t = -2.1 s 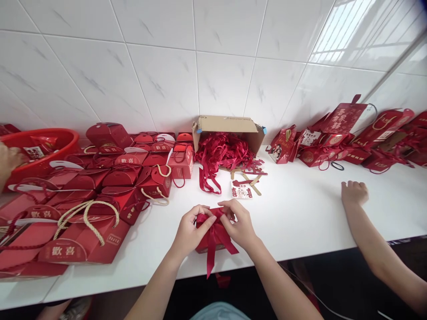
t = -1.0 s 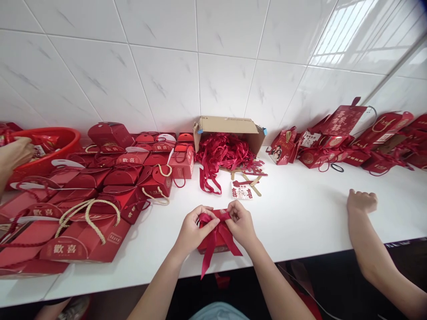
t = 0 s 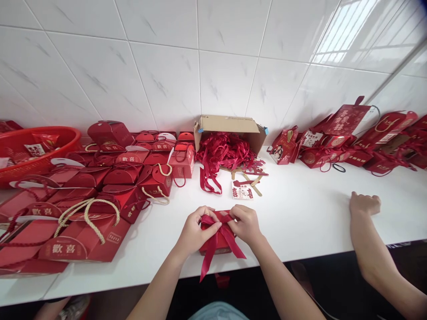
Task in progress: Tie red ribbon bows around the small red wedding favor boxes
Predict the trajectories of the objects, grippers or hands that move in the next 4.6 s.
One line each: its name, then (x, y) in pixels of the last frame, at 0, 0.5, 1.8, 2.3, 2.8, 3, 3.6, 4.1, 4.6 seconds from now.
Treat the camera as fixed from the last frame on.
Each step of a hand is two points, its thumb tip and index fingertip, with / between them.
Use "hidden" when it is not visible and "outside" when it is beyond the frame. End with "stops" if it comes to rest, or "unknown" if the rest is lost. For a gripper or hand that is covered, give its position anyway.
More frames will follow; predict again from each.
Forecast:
red favor box with red cord handles and bow: (218, 236) (219, 237) (221, 236) (261, 217) (326, 178) stops
red favor box with gold rope handles: (87, 236) (87, 236) (87, 236) (87, 236) (87, 236) (87, 236) (167, 237) (203, 233) (201, 223)
red satin ribbon: (215, 182) (215, 182) (215, 182) (215, 182) (215, 182) (215, 182) (215, 182) (214, 189) (229, 270)
left hand: (219, 222)/(216, 222) (219, 223)/(216, 224) (184, 212)/(196, 210) (182, 222)/(188, 222) (164, 229)/(152, 224) (124, 227)/(93, 225) (167, 251)/(170, 238) (203, 252)/(217, 254) (223, 277)/(225, 247)
right hand: (225, 213)/(236, 225) (228, 207)/(238, 222) (244, 274)/(235, 210) (265, 231)/(276, 207) (291, 227)/(292, 221) (292, 227)/(292, 222) (261, 221)/(256, 217) (222, 199)/(218, 201) (234, 280)/(229, 269)

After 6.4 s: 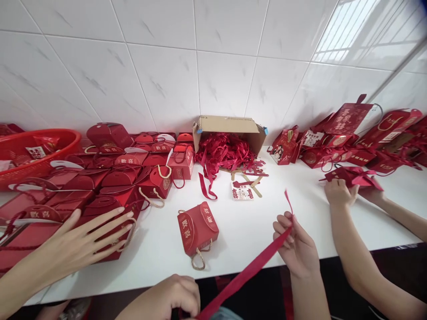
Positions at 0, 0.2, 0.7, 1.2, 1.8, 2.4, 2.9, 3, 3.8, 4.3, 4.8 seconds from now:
red favor box with gold rope handles: (197, 228) (197, 228) (213, 238) (213, 238) (214, 238) (212, 239) (210, 239) (210, 239) stops
red satin ribbon: (246, 274) (231, 246) (236, 264) (241, 267) (239, 271) (226, 235) (215, 250) (215, 250) (218, 250) stops
left hand: (199, 315)/outside (178, 241)/(180, 236) (208, 238)/(218, 222) (212, 232)/(220, 223) (207, 227)/(214, 228) (197, 252)/(194, 251) (194, 238)/(192, 232) (193, 238)/(191, 232) (192, 242)/(188, 231) stops
right hand: (290, 218)/(289, 218) (289, 218)/(287, 222) (245, 226)/(250, 238) (241, 236)/(248, 246) (234, 226)/(230, 221) (246, 219)/(243, 229) (216, 238)/(215, 244) (212, 238)/(211, 243) (209, 231)/(210, 240) (207, 233)/(208, 241) (204, 232)/(208, 240)

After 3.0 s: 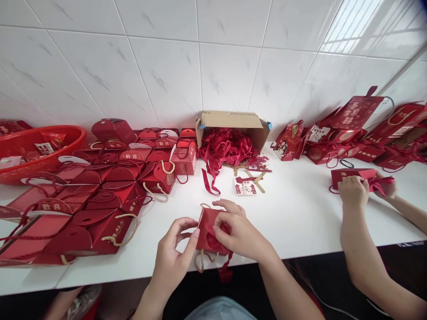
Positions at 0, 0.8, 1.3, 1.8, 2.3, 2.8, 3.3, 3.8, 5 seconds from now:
red favor box with gold rope handles: (214, 232) (215, 233) (216, 233) (217, 234) (217, 234) (215, 232) (215, 232) (215, 232) (229, 233)
red satin ribbon: (219, 242) (223, 241) (223, 242) (223, 240) (220, 238) (212, 225) (219, 226) (215, 226) (229, 225)
left hand: (197, 230)/(195, 225) (197, 235)/(192, 224) (196, 236)/(192, 225) (197, 237)/(193, 226) (201, 222)/(200, 230) (171, 227)/(167, 226) (194, 227)/(187, 240) (190, 250)/(193, 251) (178, 223)/(177, 226)
right hand: (216, 231)/(215, 235) (212, 224)/(214, 233) (211, 226)/(212, 233) (208, 225)/(211, 233) (207, 221)/(204, 225) (236, 250)/(237, 231) (251, 227)/(252, 231) (241, 245)/(232, 246) (274, 214)/(270, 212)

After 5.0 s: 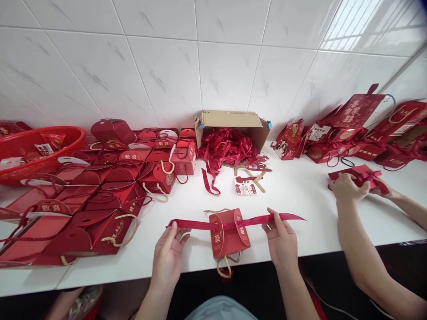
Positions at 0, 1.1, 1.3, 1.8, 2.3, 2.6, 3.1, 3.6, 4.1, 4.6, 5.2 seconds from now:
red satin ribbon: (229, 225) (228, 228) (226, 229) (241, 229) (244, 229) (244, 231) (231, 209) (232, 200) (227, 228) stops
left hand: (177, 224)/(177, 226) (162, 207)/(157, 207) (173, 197)/(166, 192) (220, 192)/(217, 184) (215, 189)/(215, 184) (225, 194)/(228, 201) (227, 196)/(229, 184) (221, 201)/(228, 190) (166, 228)/(164, 221) (216, 227)/(218, 218) (220, 227)/(208, 230)
right hand: (275, 214)/(270, 212) (287, 204)/(281, 198) (280, 201)/(278, 194) (258, 191)/(251, 191) (269, 187)/(260, 191) (257, 189)/(251, 178) (250, 207)/(234, 211) (253, 207)/(238, 207) (289, 238)/(285, 231) (230, 245)/(228, 213) (240, 229)/(244, 228)

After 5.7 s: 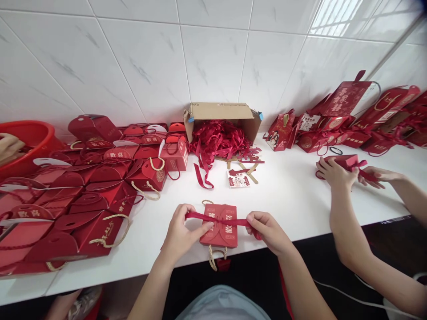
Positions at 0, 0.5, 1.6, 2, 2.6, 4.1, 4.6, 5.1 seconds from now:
red satin ribbon: (221, 221) (230, 220) (222, 220) (222, 222) (220, 222) (224, 215) (225, 215) (222, 219)
left hand: (208, 219)/(195, 217) (221, 218)/(227, 211) (211, 215)/(202, 223) (211, 215)/(201, 226) (208, 220)/(198, 234) (216, 223)/(220, 217) (216, 219)/(219, 219) (215, 222)/(217, 225)
right hand: (246, 216)/(250, 231) (243, 230)/(239, 233) (232, 223)/(228, 227) (226, 230)/(222, 229) (231, 223)/(227, 219) (225, 221)/(217, 220) (228, 218)/(235, 219) (227, 220)/(222, 216)

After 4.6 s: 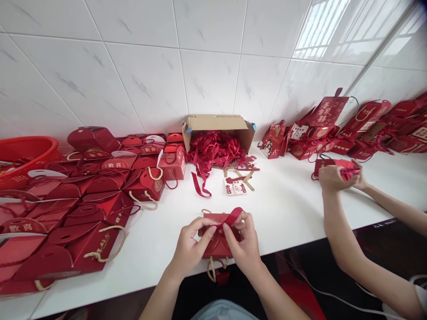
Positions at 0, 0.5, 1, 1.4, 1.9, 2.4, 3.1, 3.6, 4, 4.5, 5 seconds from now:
red favor box with gold rope handles: (218, 236) (218, 236) (220, 236) (220, 238) (219, 246) (219, 247) (219, 243) stops
red satin ribbon: (223, 222) (220, 227) (221, 223) (222, 224) (225, 236) (225, 242) (224, 245) (225, 249) (225, 241) (227, 236) (224, 237)
left hand: (214, 227)/(218, 227) (213, 230)/(216, 232) (215, 225)/(216, 226) (215, 227)/(218, 227) (213, 229)/(218, 230) (215, 232)/(219, 233) (210, 233)/(212, 235) (213, 238)/(210, 241) (213, 230)/(206, 235) (220, 230)/(201, 241) (220, 230)/(203, 239)
right hand: (227, 225)/(233, 226) (225, 227)/(221, 223) (221, 231)/(216, 235) (224, 231)/(216, 231) (236, 242)/(230, 239) (229, 236)/(218, 227) (233, 235)/(216, 237) (229, 240)/(214, 243) (232, 233)/(218, 236) (236, 227)/(226, 226) (240, 224)/(234, 226)

